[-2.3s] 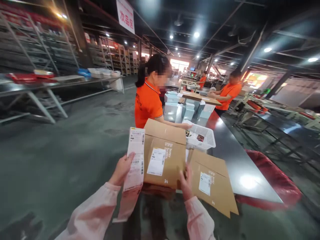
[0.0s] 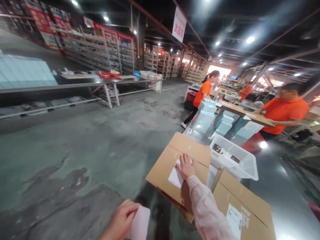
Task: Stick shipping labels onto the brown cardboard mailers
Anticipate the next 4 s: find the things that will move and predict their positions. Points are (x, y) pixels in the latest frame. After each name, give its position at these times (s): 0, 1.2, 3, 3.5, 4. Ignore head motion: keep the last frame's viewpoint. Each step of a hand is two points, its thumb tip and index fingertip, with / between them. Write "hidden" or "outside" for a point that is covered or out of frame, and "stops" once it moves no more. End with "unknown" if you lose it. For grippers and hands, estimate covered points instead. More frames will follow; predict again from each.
strip of shipping labels on backing paper: (140, 223) (184, 216) (155, 187) (170, 179) (199, 213)
brown cardboard mailer: hidden (189, 169) (189, 169) (202, 170) outside
left hand: (138, 209)/(143, 211) (181, 176)/(178, 184) (160, 169)/(160, 171) (177, 165)/(174, 163) (198, 216)/(196, 211)
right hand: (175, 166)/(179, 157) (198, 238)/(192, 215) (168, 203)/(163, 192) (216, 201)/(219, 195) (217, 232)/(213, 206)

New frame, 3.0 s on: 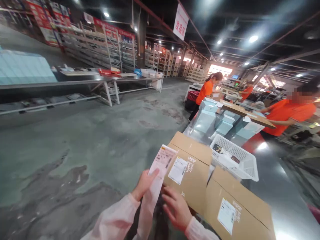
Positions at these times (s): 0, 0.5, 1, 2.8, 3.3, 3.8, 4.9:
strip of shipping labels on backing paper: (154, 187) (170, 179) (199, 213) (171, 201) outside (258, 220) outside
brown cardboard mailer: (187, 170) (202, 170) outside outside hidden hidden hidden
brown cardboard mailer: hidden hidden (186, 175) (187, 169) (247, 237) (253, 211) (253, 211)
left hand: (160, 168)/(160, 170) (177, 165)/(174, 163) (198, 216)/(196, 210) (175, 175)/(174, 166) outside (208, 113)/(220, 125) unknown
right hand: (167, 202)/(163, 191) (215, 201)/(219, 195) (216, 233)/(213, 206) (218, 208)/(218, 202) outside outside unknown

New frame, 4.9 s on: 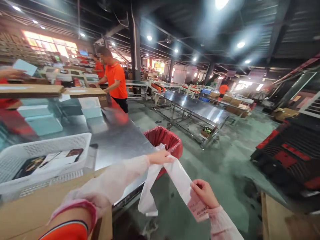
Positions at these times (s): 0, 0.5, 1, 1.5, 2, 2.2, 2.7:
strip of shipping labels on backing paper: (159, 170) (160, 126) hidden hidden hidden hidden hidden
white shipping label: (196, 203) (200, 158) (186, 138) (181, 130) (185, 129) (182, 130) (172, 138)
left hand: (173, 163)/(168, 164) (157, 112)/(157, 112) (182, 137)/(181, 139) (178, 126)/(176, 131) unknown
right hand: (190, 183)/(192, 189) (204, 147)/(204, 150) (192, 130)/(190, 134) (180, 126)/(179, 129) (180, 125)/(179, 129) (177, 128)/(178, 130) (166, 138)/(167, 140)

